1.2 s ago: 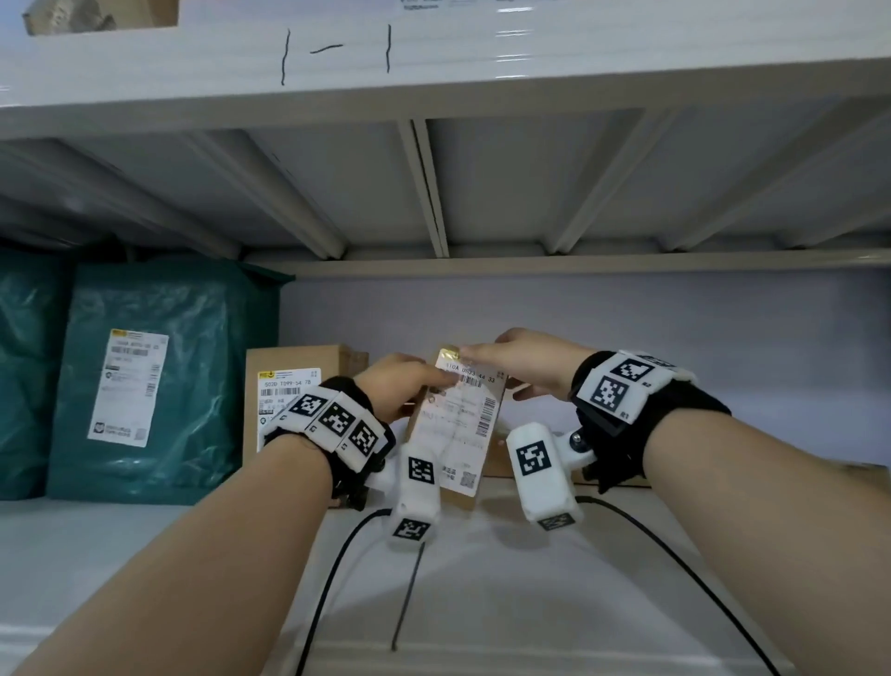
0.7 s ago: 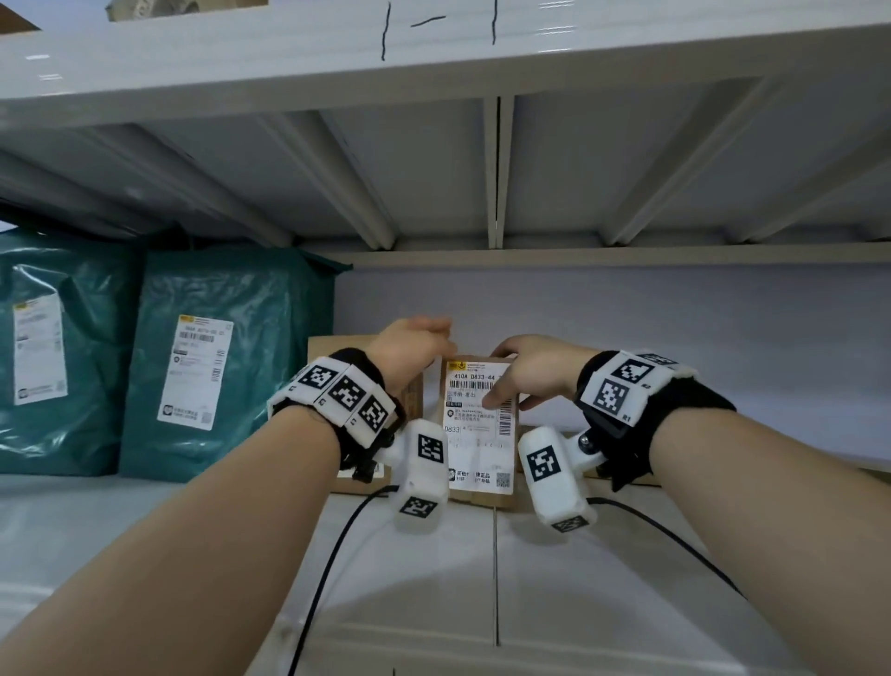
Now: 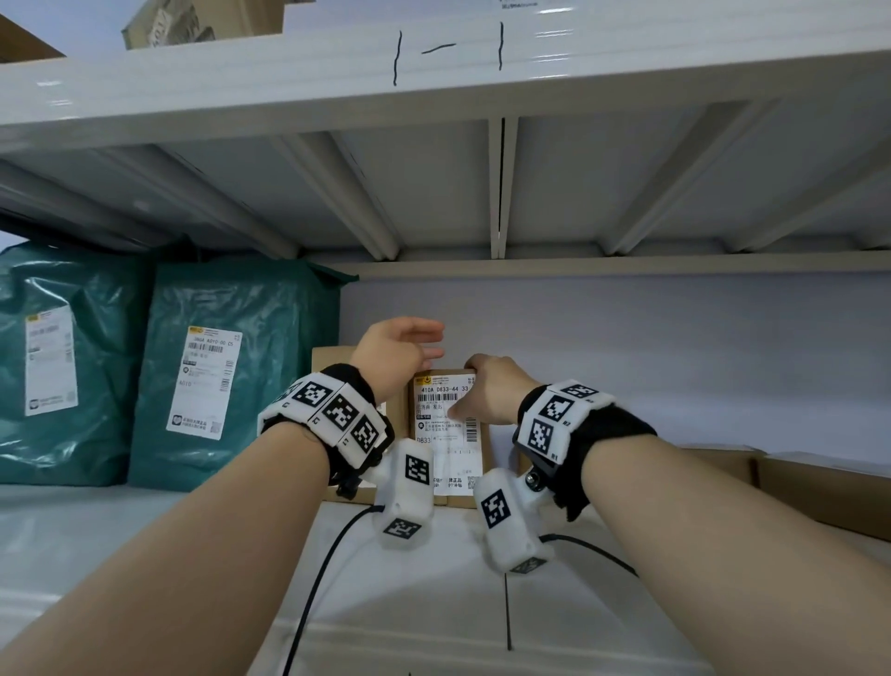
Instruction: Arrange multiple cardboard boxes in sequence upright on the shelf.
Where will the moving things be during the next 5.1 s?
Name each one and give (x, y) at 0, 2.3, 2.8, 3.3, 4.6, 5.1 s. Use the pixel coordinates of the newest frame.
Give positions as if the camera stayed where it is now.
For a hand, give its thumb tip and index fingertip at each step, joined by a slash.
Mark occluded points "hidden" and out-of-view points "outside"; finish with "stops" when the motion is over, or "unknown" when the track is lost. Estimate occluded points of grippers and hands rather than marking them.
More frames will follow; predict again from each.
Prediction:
small cardboard box with white label: (448, 436) (469, 475) stops
small cardboard box with white label: hidden (579, 446) (579, 449) (591, 402) (585, 428) (577, 423)
left hand: (422, 358)/(441, 330) (522, 395)/(507, 389) unknown
right hand: (450, 412)/(465, 380) (586, 458)/(611, 455) (615, 472)/(614, 448) (591, 424)/(603, 421) (588, 448)/(588, 446) (548, 386)/(544, 365)

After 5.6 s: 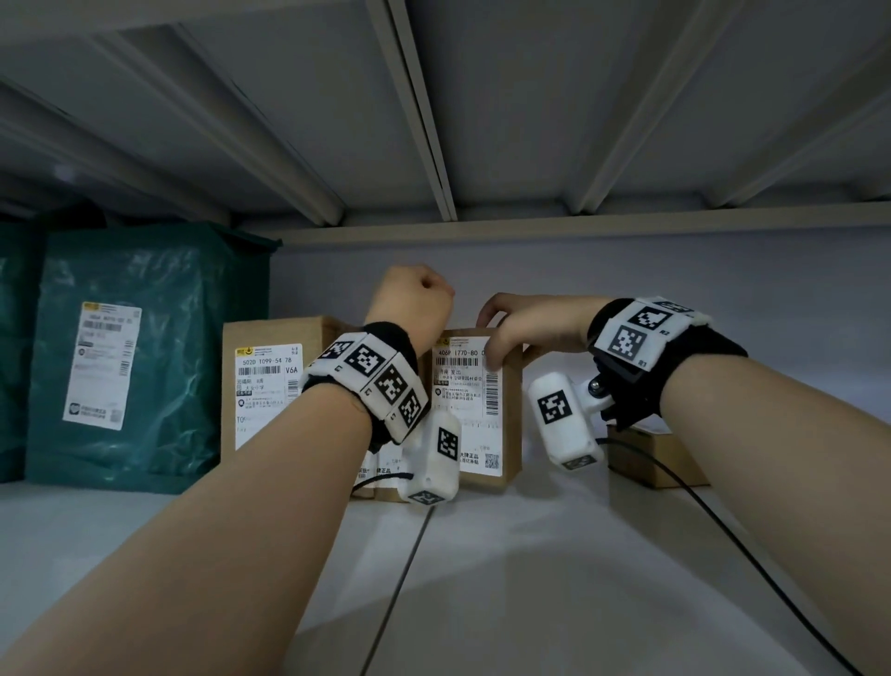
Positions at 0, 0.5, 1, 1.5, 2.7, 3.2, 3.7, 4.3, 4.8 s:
small cardboard box with white label: (475, 408) (466, 427) (462, 426) (465, 429) (502, 448) stops
small cardboard box with white label: (657, 459) (657, 459) (657, 459) (657, 459) (657, 459) (657, 459) (702, 459) (667, 345) (645, 433)
left hand: (434, 287)/(457, 292) (438, 315)/(455, 325) (439, 313)/(455, 326) (441, 305)/(457, 316) (632, 292)/(641, 301) (694, 378)/(676, 377) (728, 479)/(649, 461) (662, 390)/(617, 290) (634, 346)/(625, 325)
right hand: (488, 370)/(475, 335) (485, 386)/(460, 359) (446, 378)/(449, 350) (459, 381)/(459, 342) (629, 348)/(638, 320) (750, 428)/(756, 412) (800, 449)/(806, 435) (683, 317)/(711, 331) (656, 371)/(660, 348)

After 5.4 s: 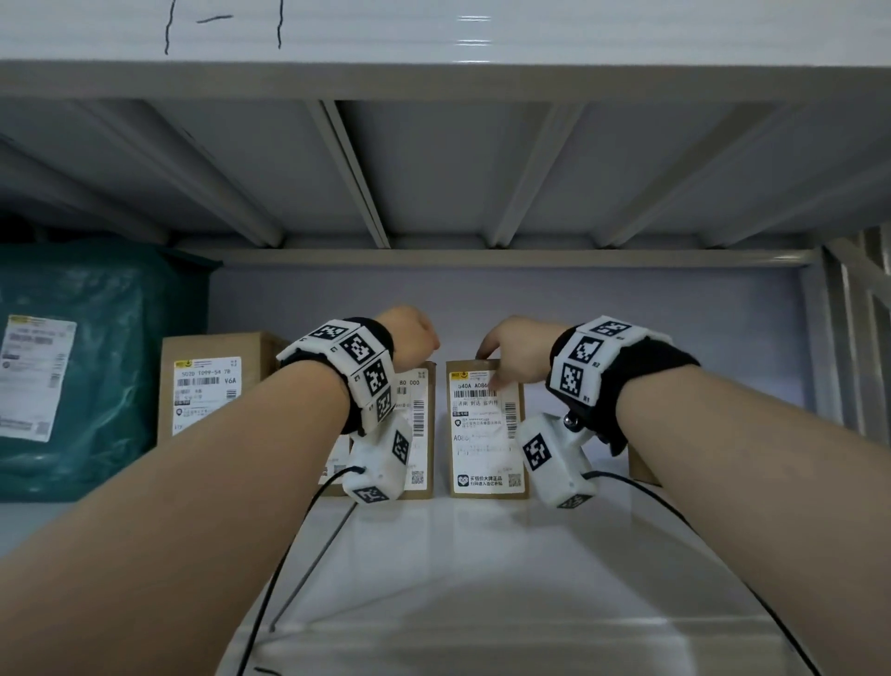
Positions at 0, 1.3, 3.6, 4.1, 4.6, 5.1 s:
small cardboard box with white label: (642, 467) (642, 467) (596, 399) (596, 409) (598, 395) (597, 391)
left hand: (425, 338)/(435, 343) (636, 335)/(636, 341) unknown
right hand: (488, 382)/(481, 359) (625, 363)/(643, 354) (653, 438)/(635, 373) (663, 441)/(633, 388) (656, 394)/(648, 365) (639, 382)/(643, 327)

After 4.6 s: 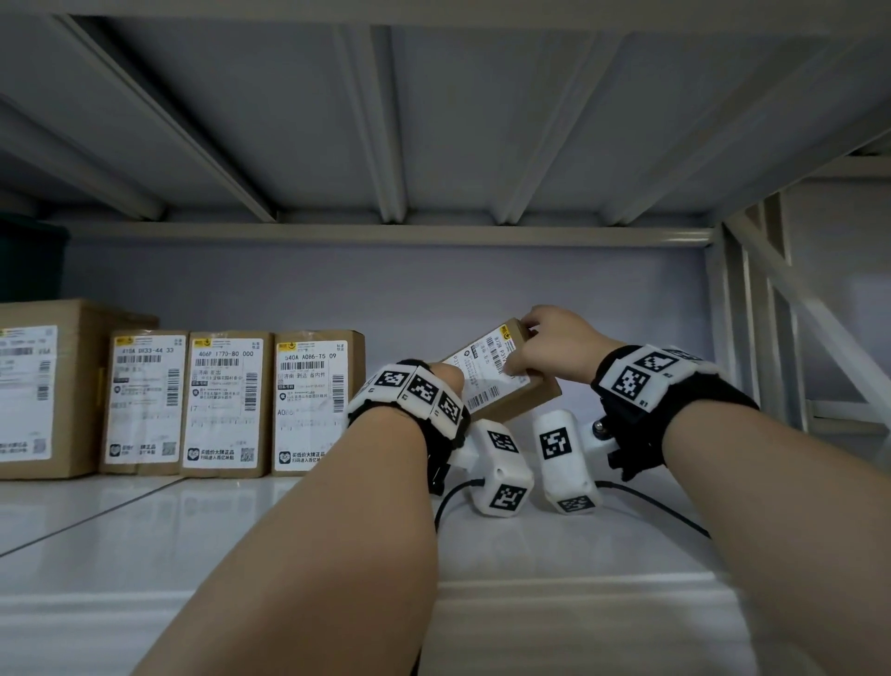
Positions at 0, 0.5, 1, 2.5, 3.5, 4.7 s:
small cardboard box with white label: (497, 376) (495, 371) (497, 369) (385, 402) (333, 390) (193, 356)
left hand: (457, 423)/(442, 408) (455, 370)/(465, 384) (464, 303)/(474, 311) (342, 325)/(346, 343) (213, 326)/(238, 303) (154, 284)/(196, 285)
right hand: (509, 366)/(513, 339) (488, 353)/(508, 298) (482, 347)/(489, 321) (387, 344)/(393, 337) (331, 349)/(366, 314) (282, 296)/(321, 301)

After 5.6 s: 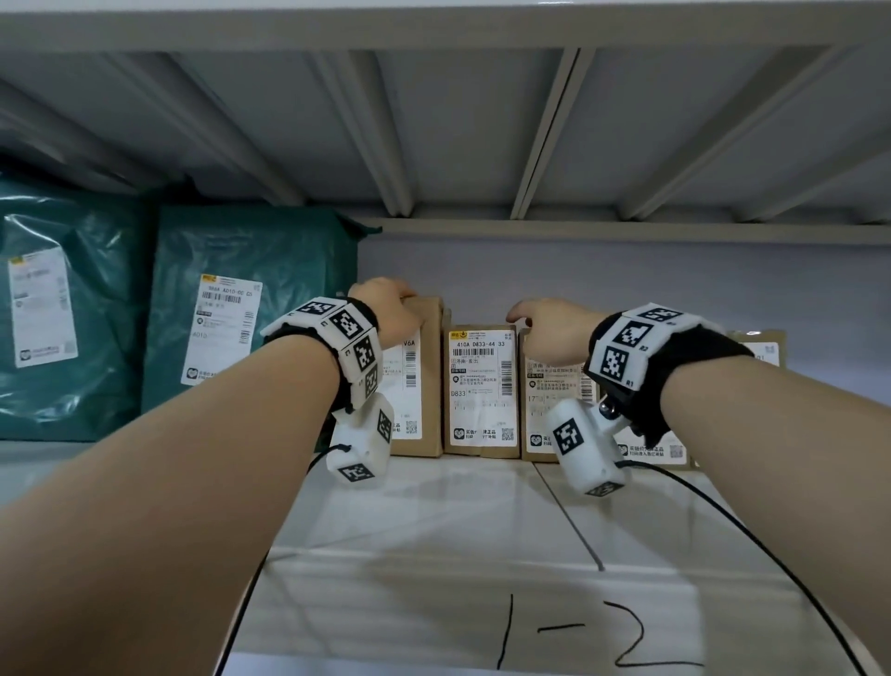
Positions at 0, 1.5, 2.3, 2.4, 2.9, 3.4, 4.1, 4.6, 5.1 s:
small cardboard box with white label: (482, 392) (482, 392) (482, 392) (482, 392) (482, 392) (482, 392) (468, 392) (476, 427) (476, 427)
small cardboard box with white label: (651, 443) hidden hidden hidden hidden hidden hidden (631, 386) (631, 401)
large cardboard box with white label: (404, 381) (339, 384) (339, 384) (339, 384) (354, 375) (371, 342) stops
green plastic mailer bag: (244, 314) (294, 334) (297, 334) (252, 321) stops
left hand: (420, 310)/(418, 299) (129, 284)/(154, 260) (131, 258)/(163, 243) (152, 253)/(185, 236) (249, 256)/(279, 245) (311, 249)/(341, 242) (448, 267)/(472, 266) (561, 311)/(556, 319) (573, 351)/(561, 337)
right hand: (531, 333)/(509, 320) (302, 276)/(324, 238) (286, 273)/(305, 217) (312, 272)/(338, 235) (371, 344)/(385, 310) (376, 294)/(417, 276) (477, 322)/(493, 331) (584, 338)/(610, 317) (585, 340)/(630, 348)

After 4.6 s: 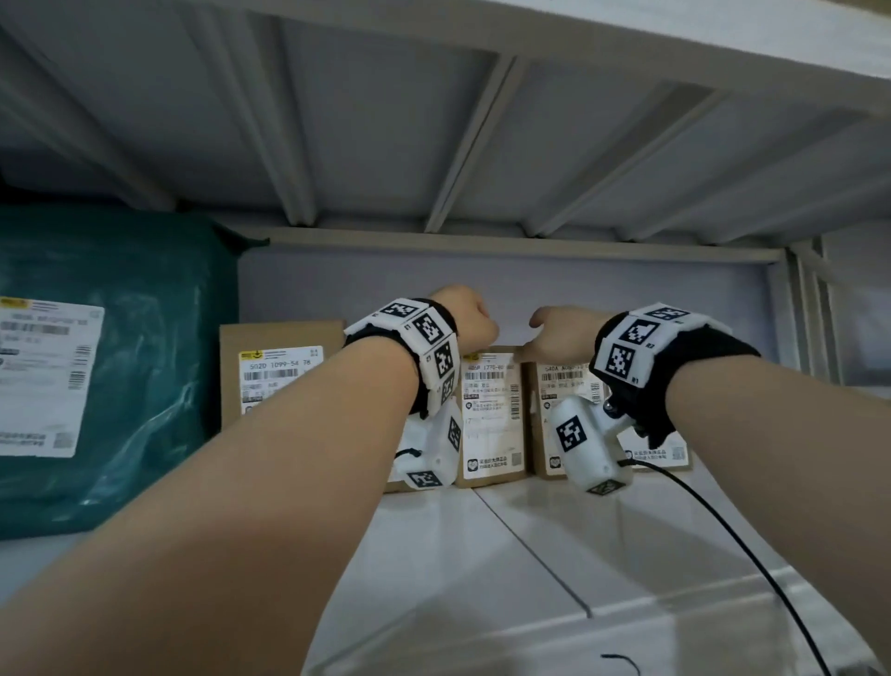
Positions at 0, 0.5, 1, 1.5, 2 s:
small cardboard box with white label: (654, 443) (654, 443) (654, 443) (654, 443) (663, 404)
left hand: (491, 326)/(484, 334) (503, 366)/(487, 352) (495, 367)/(486, 351) (539, 362)/(513, 335) (542, 374)/(523, 347)
right hand: (513, 353)/(533, 330) (516, 355)/(551, 359) (513, 352)/(546, 360) (532, 323)/(560, 343) (601, 343)/(596, 351)

